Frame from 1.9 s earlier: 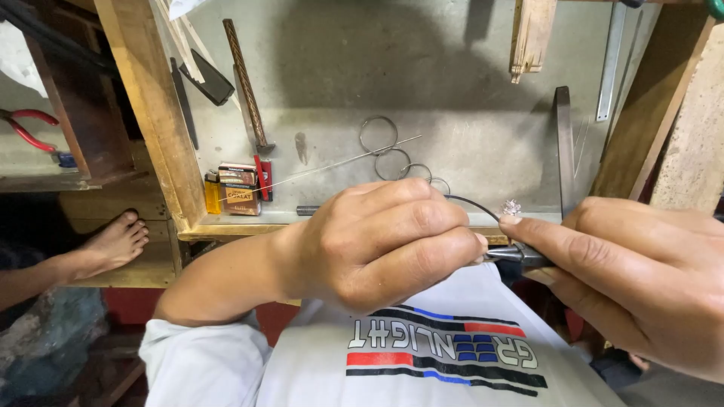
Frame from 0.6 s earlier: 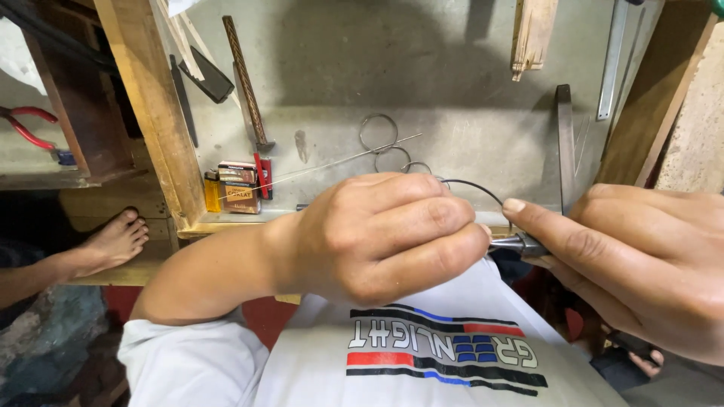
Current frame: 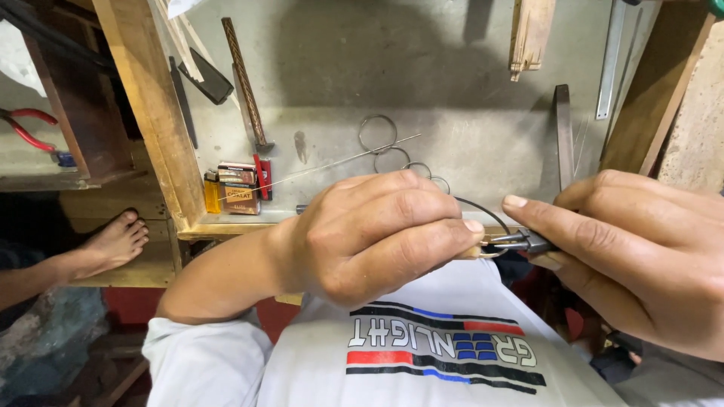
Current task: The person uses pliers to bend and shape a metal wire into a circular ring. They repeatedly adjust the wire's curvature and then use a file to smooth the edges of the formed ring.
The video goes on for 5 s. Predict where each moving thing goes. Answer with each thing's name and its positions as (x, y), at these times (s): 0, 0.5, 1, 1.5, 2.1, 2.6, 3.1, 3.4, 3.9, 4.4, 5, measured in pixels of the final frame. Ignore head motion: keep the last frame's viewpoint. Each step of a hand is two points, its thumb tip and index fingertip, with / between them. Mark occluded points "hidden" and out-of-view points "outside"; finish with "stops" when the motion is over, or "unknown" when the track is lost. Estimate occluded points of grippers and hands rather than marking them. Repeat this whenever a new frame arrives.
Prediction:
silver wire bangle: (475, 224) (476, 226) (474, 224) (465, 209) (479, 230) (484, 234) (476, 253) (451, 226) (459, 234) (484, 267) (483, 278)
round-nose pliers with dark red handles: (528, 241) (524, 249) (522, 250) (512, 243) (517, 235) (537, 241) (553, 271) (573, 209) (549, 201) (560, 227) (564, 250)
left hand: (457, 248)/(469, 221) (457, 252)/(472, 231) (456, 249)/(469, 230) (455, 244)/(459, 231) (456, 245)/(463, 214) (477, 240)/(471, 217) (464, 217)/(485, 195) (465, 207)/(461, 180) (471, 213)/(472, 196) (490, 244)/(479, 236) (485, 252)/(473, 245)
right hand: (552, 248)/(512, 195) (545, 255)/(507, 204) (545, 265)/(509, 205) (536, 245)/(507, 205) (539, 248)/(509, 200) (545, 260)/(516, 211) (531, 285)/(513, 252) (548, 234)/(539, 183) (531, 202)/(529, 166) (529, 181)/(525, 181) (512, 216)/(516, 201)

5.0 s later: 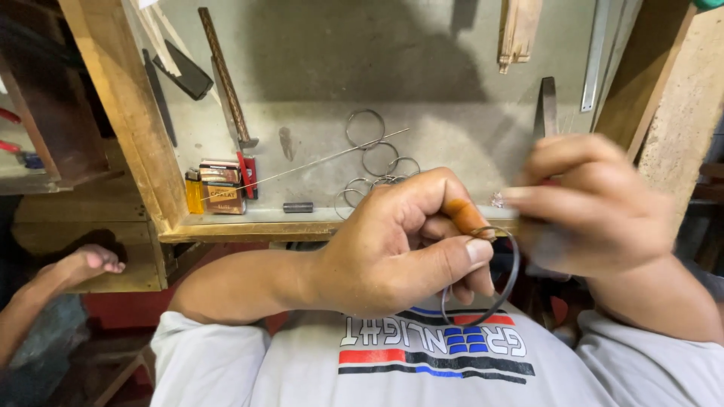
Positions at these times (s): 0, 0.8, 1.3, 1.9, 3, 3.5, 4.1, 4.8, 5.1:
silver wire bangle: (481, 276) (493, 241) (478, 225) (476, 225) (481, 230) (482, 232) (468, 226) (456, 209) (412, 245)
round-nose pliers with dark red handles: (560, 245) (565, 279) (525, 242) (516, 248) (515, 247) (513, 248) (509, 252) (524, 223) (523, 205)
left hand: (483, 249)/(470, 242) (467, 219)/(480, 201) (476, 248)/(476, 230) (478, 250)/(474, 237) (477, 249)/(472, 232) (472, 245)/(470, 233) (450, 247)/(465, 243) (448, 238)/(442, 217) (416, 214)/(431, 193)
right hand: (508, 211)/(511, 195) (513, 280)/(520, 243) (528, 256)/(500, 211) (523, 261)/(494, 218) (532, 261)/(496, 216) (532, 261)/(493, 216) (540, 261)/(491, 222) (531, 234)/(502, 187) (516, 200)/(506, 165)

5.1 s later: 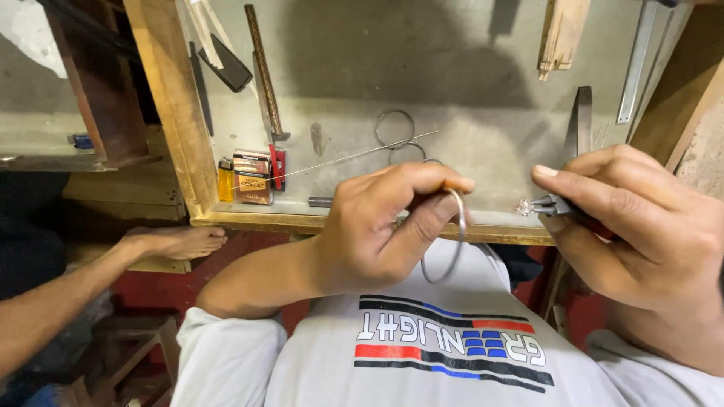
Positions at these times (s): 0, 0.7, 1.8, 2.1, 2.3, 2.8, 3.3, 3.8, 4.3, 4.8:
silver wire bangle: (443, 236) (453, 277) (459, 288) (476, 248) (498, 214) (497, 180) (501, 210) (499, 197) (491, 189) (488, 184)
round-nose pliers with dark red handles: (557, 206) (534, 213) (554, 207) (565, 214) (556, 237) (538, 214) (531, 229) (531, 223) stops
left hand: (451, 206)/(465, 187) (454, 244)/(436, 232) (462, 255)/(455, 239) (470, 213)/(480, 195) (474, 200)/(485, 181) (492, 206)/(493, 190) (490, 209)/(494, 203) (490, 196)/(493, 199) (488, 196)/(489, 191) (488, 198)/(488, 185)
right hand: (548, 201)/(542, 165) (510, 216)/(502, 198) (522, 205)/(520, 182) (542, 202)/(544, 181) (507, 256)/(527, 195) (535, 230)/(507, 189) (539, 243)/(509, 200) (544, 238)/(514, 194) (544, 234)/(515, 191) (543, 236)/(516, 188)

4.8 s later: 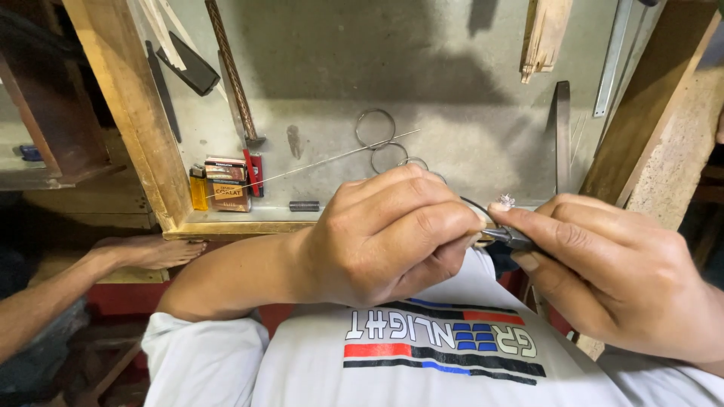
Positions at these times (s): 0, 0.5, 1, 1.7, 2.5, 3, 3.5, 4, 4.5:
silver wire bangle: (475, 218) (484, 247) (449, 257) (457, 272) (455, 194) (412, 134) (354, 115) (295, 38) (292, 40)
round-nose pliers with dark red handles: (512, 237) (546, 224) (529, 217) (524, 228) (554, 200) (524, 187) (487, 187) (465, 188) (467, 182)
left hand: (475, 235)/(474, 218) (468, 231)/(476, 206) (475, 224)/(480, 207) (477, 236)/(479, 219) (436, 200)/(450, 197) (407, 176)/(396, 141) (350, 122)/(351, 112) (299, 71)/(303, 57) (364, 121)/(355, 119)
right hand: (528, 254)/(501, 207) (538, 216)/(533, 180) (544, 193)/(526, 175) (538, 215)/(525, 185) (555, 190)/(545, 167) (511, 187)/(510, 167) (482, 188)/(478, 173) (459, 190)/(457, 176) (459, 185)/(459, 167)

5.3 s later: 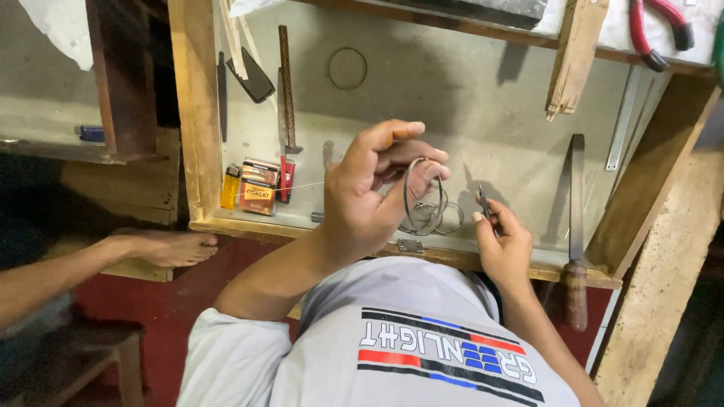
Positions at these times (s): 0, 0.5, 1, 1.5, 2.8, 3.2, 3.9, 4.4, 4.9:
silver wire bangle: (423, 196) (424, 189) (408, 178) (396, 171) (390, 169) (391, 171) (405, 199) (410, 201) (412, 192)
round-nose pliers with dark red handles: (486, 207) (504, 220) outside outside stops
tiny metal piece: hidden hidden hidden outside (503, 3) (476, 84) (446, 180) (454, 189) hidden
left hand: (435, 169)/(419, 128) (435, 157)/(434, 150) (417, 155)/(419, 144) (401, 153)/(400, 150) (399, 151)/(397, 145) (398, 153)/(397, 151) (441, 184)/(440, 188) (451, 185)/(450, 189) (447, 170)/(446, 177)
right hand: (479, 216)/(482, 200) (496, 229)/(505, 198) outside outside (504, 6)/(512, 1) (479, 81)/(489, 76) (450, 183)/(449, 183) (460, 188)/(458, 186) (500, 181)/(501, 168)

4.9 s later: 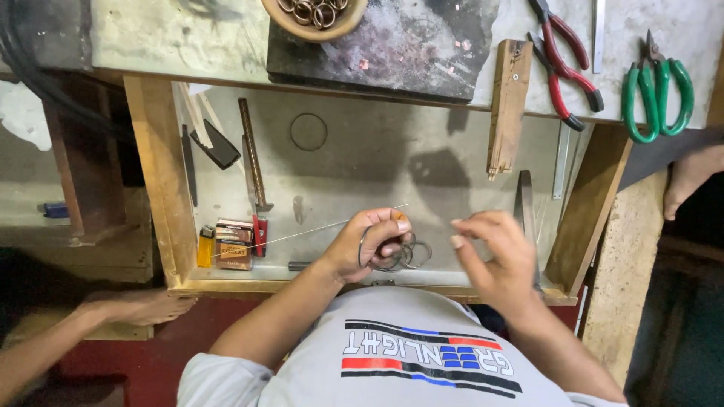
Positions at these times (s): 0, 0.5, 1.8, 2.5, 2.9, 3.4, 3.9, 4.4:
silver wire bangle: (378, 246) (370, 245) (400, 297) (408, 281) (402, 284) (412, 288) (415, 283) (408, 285)
flat pliers with red black-tipped handles: (560, 77) (558, 81) (486, 270) (486, 269) (475, 272) (470, 268) (469, 261) (466, 266)
left hand: (408, 224)/(407, 229) (397, 221)/(396, 233) (441, 260)/(446, 246) (453, 255)/(453, 234) (446, 253)/(447, 241) (442, 253)/(445, 234) (445, 244)/(449, 226) (443, 250)/(442, 234)
right hand: (455, 234)/(454, 223) (555, 106)/(586, 72) (495, 280)/(488, 292) (492, 283)/(495, 297) (482, 287)/(473, 293) (479, 287)/(466, 292) (470, 279)/(459, 279) (469, 284)/(468, 293)

